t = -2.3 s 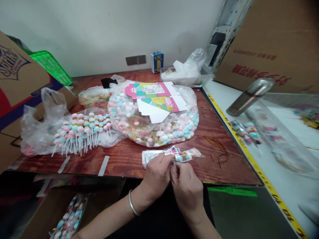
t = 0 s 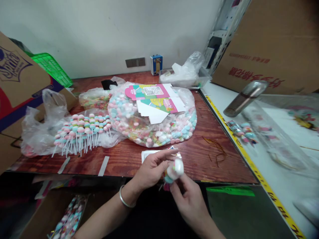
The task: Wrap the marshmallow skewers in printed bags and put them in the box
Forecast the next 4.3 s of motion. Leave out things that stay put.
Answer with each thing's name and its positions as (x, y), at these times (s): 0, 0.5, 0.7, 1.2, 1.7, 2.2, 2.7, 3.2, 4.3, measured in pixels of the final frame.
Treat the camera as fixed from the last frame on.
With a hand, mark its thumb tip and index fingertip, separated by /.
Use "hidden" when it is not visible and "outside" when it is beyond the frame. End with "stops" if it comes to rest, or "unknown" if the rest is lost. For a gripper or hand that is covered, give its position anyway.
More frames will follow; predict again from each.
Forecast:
marshmallow skewer in printed bag: (174, 171) (136, 217) (88, 220) hidden hidden hidden hidden hidden hidden
printed clear bag: hidden hidden hidden hidden hidden (190, 141) (176, 154) (167, 153) (71, 159)
bundle of printed bags: (156, 156) (156, 156) (156, 156) (157, 157) (160, 155) (164, 155) (161, 158) stops
left hand: (174, 162)/(180, 152) (148, 194)/(148, 158) (100, 183)/(99, 176) (141, 182)/(141, 183) (166, 164)/(164, 145) (172, 167)/(171, 152) (174, 148)/(173, 149) (161, 143)/(158, 148) (60, 156)/(61, 158)
right hand: (170, 178)/(169, 183) (135, 184)/(135, 187) (161, 157)/(163, 150) (172, 148)/(172, 150) (168, 148)/(168, 150) (198, 140)/(199, 134) (184, 157)/(184, 157) (184, 162)/(190, 153) (85, 138)/(87, 144)

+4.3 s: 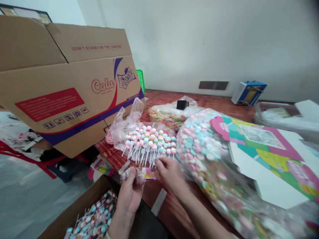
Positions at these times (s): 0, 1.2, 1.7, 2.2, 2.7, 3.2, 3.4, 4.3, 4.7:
printed clear bag: (139, 175) outside outside outside hidden outside outside outside outside
left hand: (132, 165)/(131, 167) outside outside outside unknown

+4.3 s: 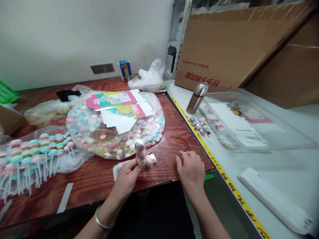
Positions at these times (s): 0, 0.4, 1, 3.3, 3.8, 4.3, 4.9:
printed clear bag: (141, 153) (151, 154) (155, 153) hidden hidden hidden hidden
pastel marshmallow skewer: (141, 153) (151, 154) (155, 153) hidden hidden hidden hidden
gold twist tie: hidden (175, 145) (143, 162) hidden hidden hidden hidden
left hand: (145, 163)/(149, 165) (137, 161)/(144, 162) (140, 162)/(145, 158) unknown
right hand: (177, 156)/(177, 156) (172, 153)/(172, 153) (145, 164)/(145, 167) (150, 159)/(152, 154) (142, 162)/(143, 157) (141, 163)/(139, 161) (151, 156)/(150, 155)

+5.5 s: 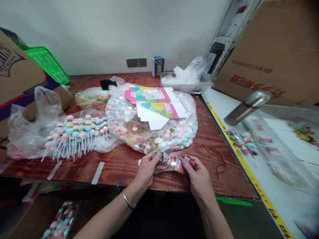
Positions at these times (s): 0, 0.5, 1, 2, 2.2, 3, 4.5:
printed clear bag: (172, 161) (160, 152) (163, 162) (161, 164) (163, 164) (157, 164) (45, 175)
left hand: (162, 153)/(162, 155) (147, 145)/(147, 147) (159, 157)/(159, 152) (156, 156)/(153, 159) (153, 154)/(152, 157) (155, 157)/(154, 160) (41, 171)/(41, 175)
right hand: (184, 159)/(182, 156) (189, 158)/(192, 149) (172, 159)/(170, 160) (173, 170)/(174, 168) (171, 173)/(175, 163) (166, 168)/(164, 166) (67, 146)/(69, 147)

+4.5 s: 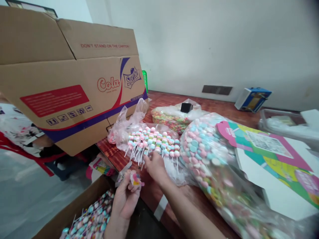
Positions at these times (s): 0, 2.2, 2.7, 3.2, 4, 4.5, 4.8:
printed clear bag: (131, 179) outside outside outside outside hidden outside
left hand: (130, 172)/(128, 175) outside outside outside unknown

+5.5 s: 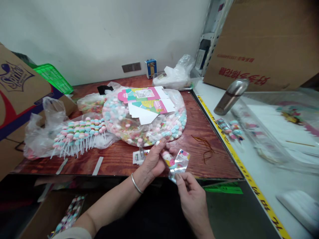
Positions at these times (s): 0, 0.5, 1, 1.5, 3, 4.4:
printed clear bag: (165, 153) (163, 153) (156, 154) (155, 155) (169, 146) (180, 143)
pastel marshmallow skewer: (167, 158) (164, 155) (156, 155) (155, 156) (169, 148) (179, 144)
left hand: (168, 140)/(170, 140) (163, 141)/(166, 140) (152, 136)/(155, 142) (148, 135)/(152, 141) (178, 160)/(180, 163) (168, 149)/(173, 151)
right hand: (176, 174)/(174, 180) (173, 171)/(172, 173) (168, 177)/(166, 179) (166, 177)/(164, 178) (174, 163)/(170, 171) (175, 151)/(173, 153)

